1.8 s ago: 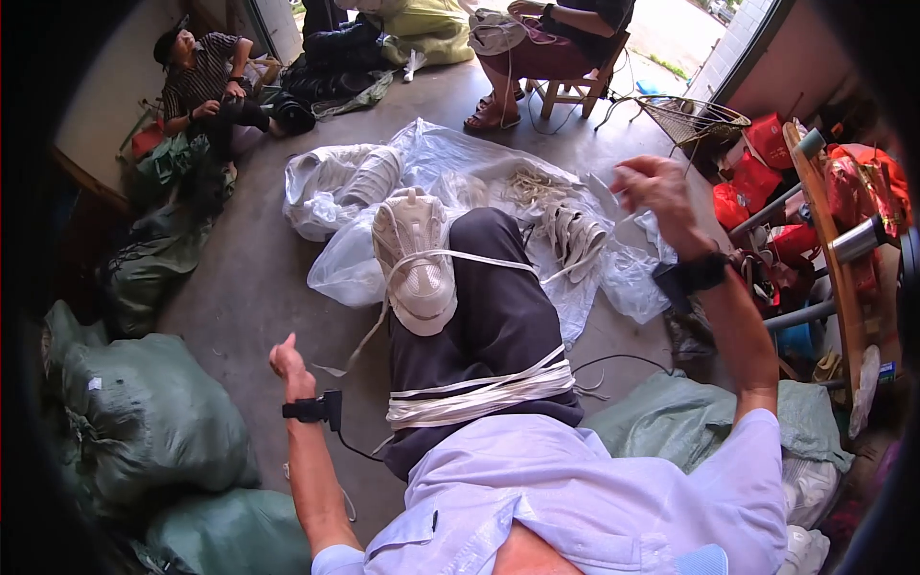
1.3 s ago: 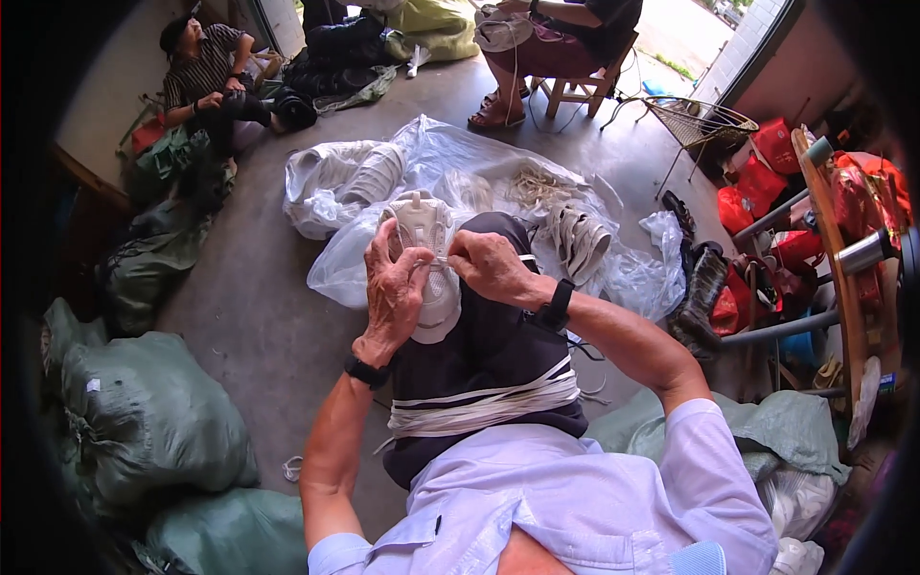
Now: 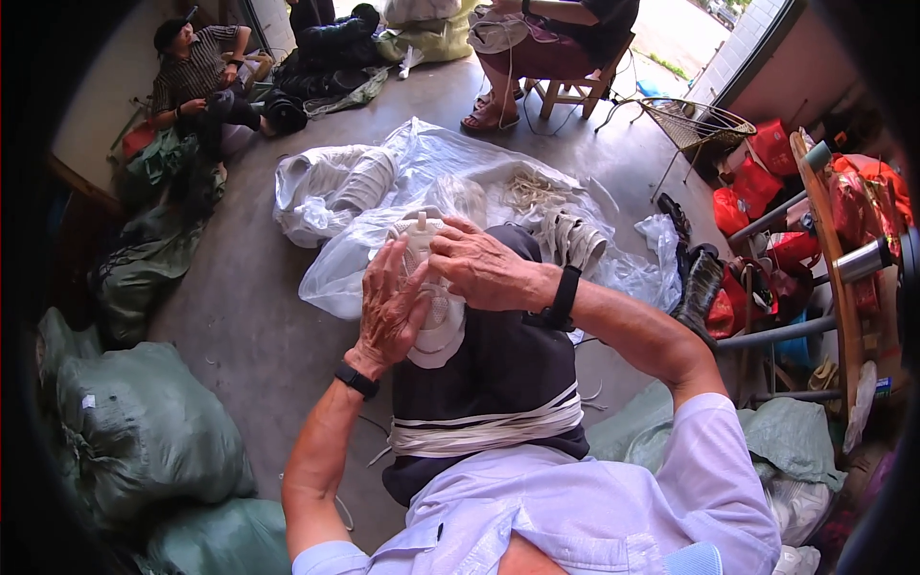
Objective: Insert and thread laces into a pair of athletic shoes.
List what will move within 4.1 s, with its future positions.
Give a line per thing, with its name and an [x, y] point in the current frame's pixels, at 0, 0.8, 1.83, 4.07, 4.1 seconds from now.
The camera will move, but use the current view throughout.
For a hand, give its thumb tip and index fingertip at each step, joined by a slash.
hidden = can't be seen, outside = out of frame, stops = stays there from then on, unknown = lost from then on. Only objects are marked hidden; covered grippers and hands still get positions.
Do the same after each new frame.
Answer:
left hand: [423, 298]/[432, 261] [428, 302]/[429, 271] [430, 300]/[429, 267] [382, 305]/[397, 313] [381, 301]/[401, 311]
right hand: [454, 290]/[431, 272] [451, 286]/[458, 281] [426, 217]/[434, 227] [634, 202]/[636, 197] [599, 220]/[603, 213]

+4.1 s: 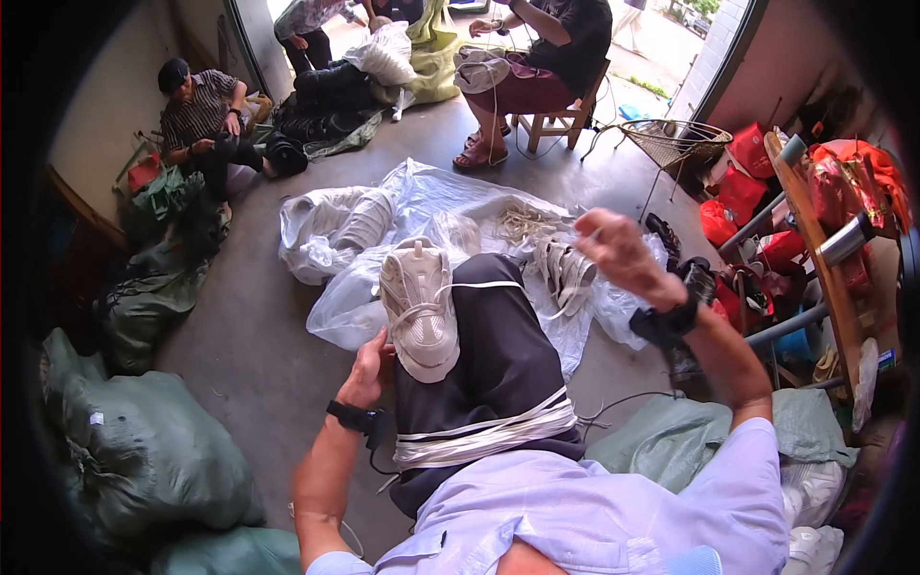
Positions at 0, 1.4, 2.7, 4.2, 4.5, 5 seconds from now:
flat white shoelace: [428, 303] [407, 318] [401, 326] [412, 316] stops
left hand: [385, 330]/[404, 339] [202, 518]/[203, 517] [206, 450]/[204, 440] [366, 335]/[371, 336] [379, 328]/[383, 332] [388, 324]/[392, 328]
right hand: [577, 238]/[580, 232] [450, 321]/[450, 315] [443, 309]/[442, 298] [452, 336]/[431, 305] stops

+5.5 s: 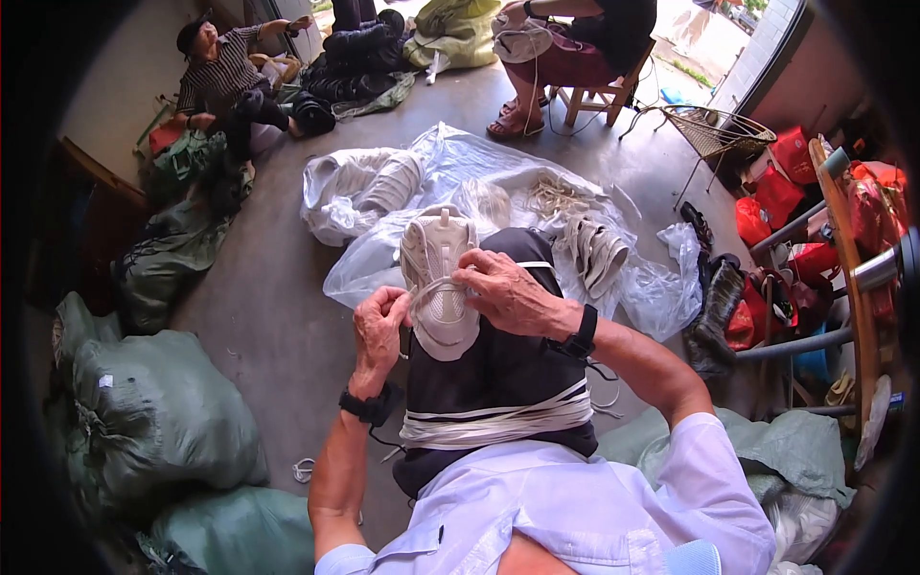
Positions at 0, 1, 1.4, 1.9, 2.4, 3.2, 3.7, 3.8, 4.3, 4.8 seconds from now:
flat white shoelace: [433, 286] [434, 288] [438, 288] [431, 294] [435, 292] [459, 277] [468, 274] [457, 277] [452, 277] [469, 267]
left hand: [405, 295]/[409, 300] [422, 285]/[422, 293] [423, 286]/[431, 266] [422, 301]/[420, 283] [427, 296]/[418, 282] [424, 299]/[420, 290] [428, 294]/[426, 284] stops
right hand: [474, 305]/[456, 282] [468, 313]/[441, 285] [453, 293]/[440, 286] [446, 297]/[431, 289] [438, 286]/[426, 285] [541, 156]/[536, 157] [544, 223]/[542, 212] [487, 266]/[481, 252] [492, 245]/[488, 237] [629, 165]/[633, 165]

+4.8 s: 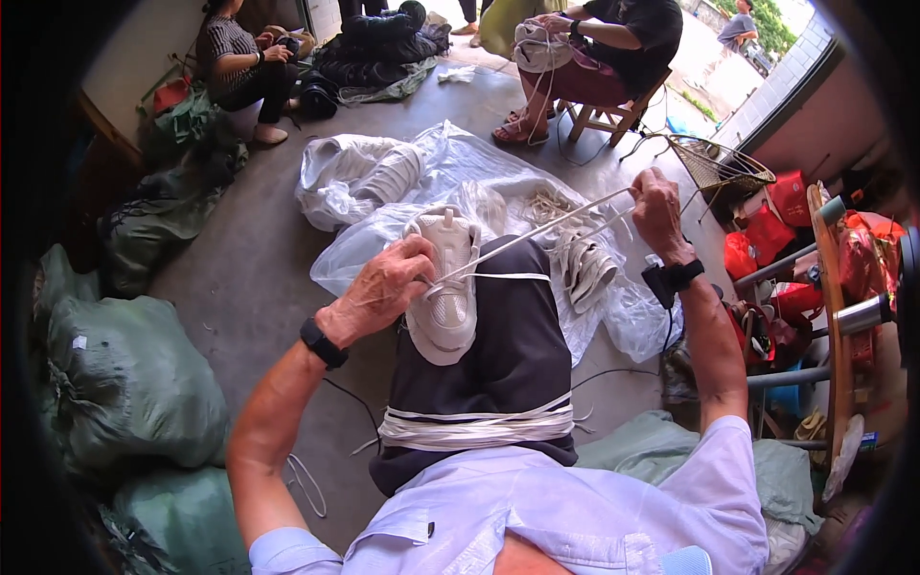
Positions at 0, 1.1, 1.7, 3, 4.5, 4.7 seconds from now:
flat white shoelace: [467, 269] [494, 256] [464, 252] [435, 278] [438, 280] [448, 274]
left hand: [424, 288]/[426, 282] [466, 290]/[472, 274] [372, 234]/[383, 233] [171, 267]/[167, 252] [150, 269]/[150, 258] [92, 244]/[91, 220]
right hand: [635, 189]/[639, 189] [621, 210]/[621, 209] [628, 233]/[631, 235] [624, 276]/[627, 278] [686, 276]/[687, 282] [667, 267]/[670, 272]

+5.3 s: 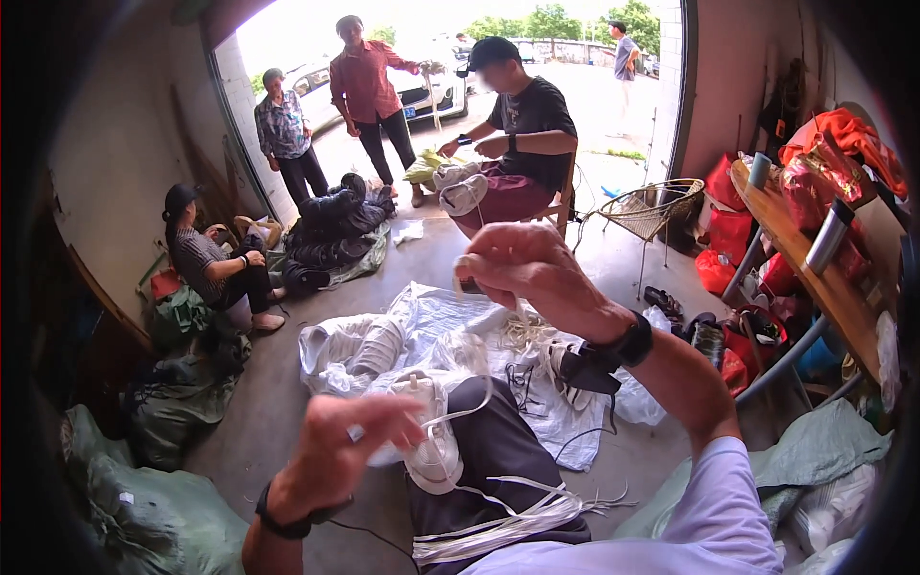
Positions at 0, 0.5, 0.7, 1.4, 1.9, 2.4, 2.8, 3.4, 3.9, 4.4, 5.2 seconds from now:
flat white shoelace: [453, 415] [436, 426] [438, 436] [433, 437] [411, 430] [411, 430] [408, 430] [428, 424] [413, 428] [419, 427] [422, 428]
left hand: [400, 421]/[420, 407] [437, 418]/[443, 407] [437, 427]/[447, 416] [413, 410]/[421, 421] [210, 375]/[214, 394] [174, 449]/[178, 442] [155, 474]/[156, 462] [160, 493]/[162, 485] [218, 484]/[223, 478] [358, 429]/[368, 429] [405, 436]/[410, 448]
right hand: [471, 258]/[463, 271] [852, 258]/[829, 318] [860, 281]/[838, 355] [778, 239]/[756, 265] [708, 227]/[690, 221] [741, 224]/[729, 220] [741, 235]/[731, 234] [519, 358]/[513, 360] [454, 420]/[457, 418] stops

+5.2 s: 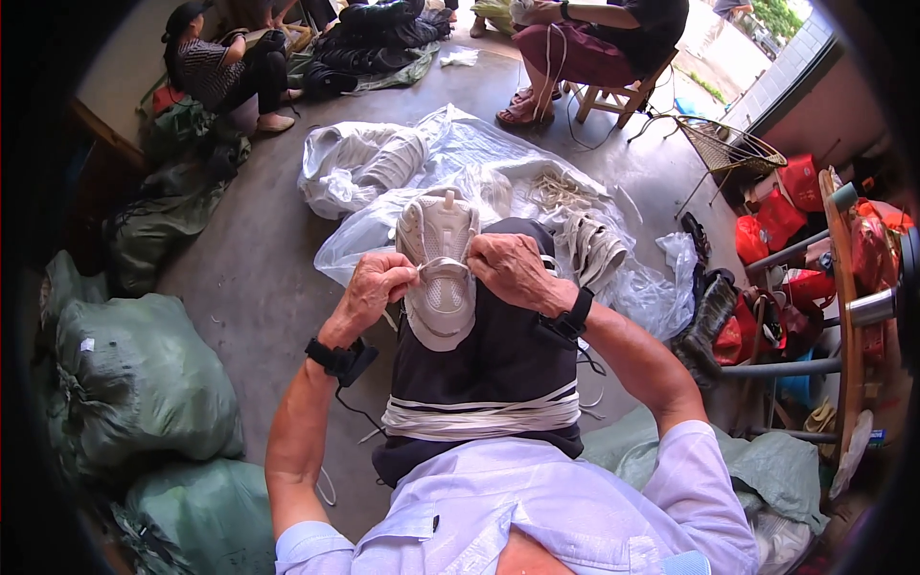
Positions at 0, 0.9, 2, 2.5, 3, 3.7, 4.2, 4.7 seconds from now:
flat white shoelace: [437, 263] [442, 264] [442, 263] [431, 267] [458, 251] [482, 259] [473, 261] [453, 264]
left hand: [414, 269]/[415, 286] [413, 257]/[424, 241] [444, 236]/[439, 235] [428, 206]/[434, 213] [426, 208]/[431, 216] [429, 207]/[432, 215] [428, 204]/[434, 208] [415, 196]/[421, 197]
right hand: [472, 260]/[484, 262] [474, 264]/[464, 248] [409, 175]/[418, 173] [443, 266]/[441, 261] [576, 192]/[576, 191] [767, 221]/[767, 226] [597, 238]/[599, 234] [483, 273]/[477, 258]

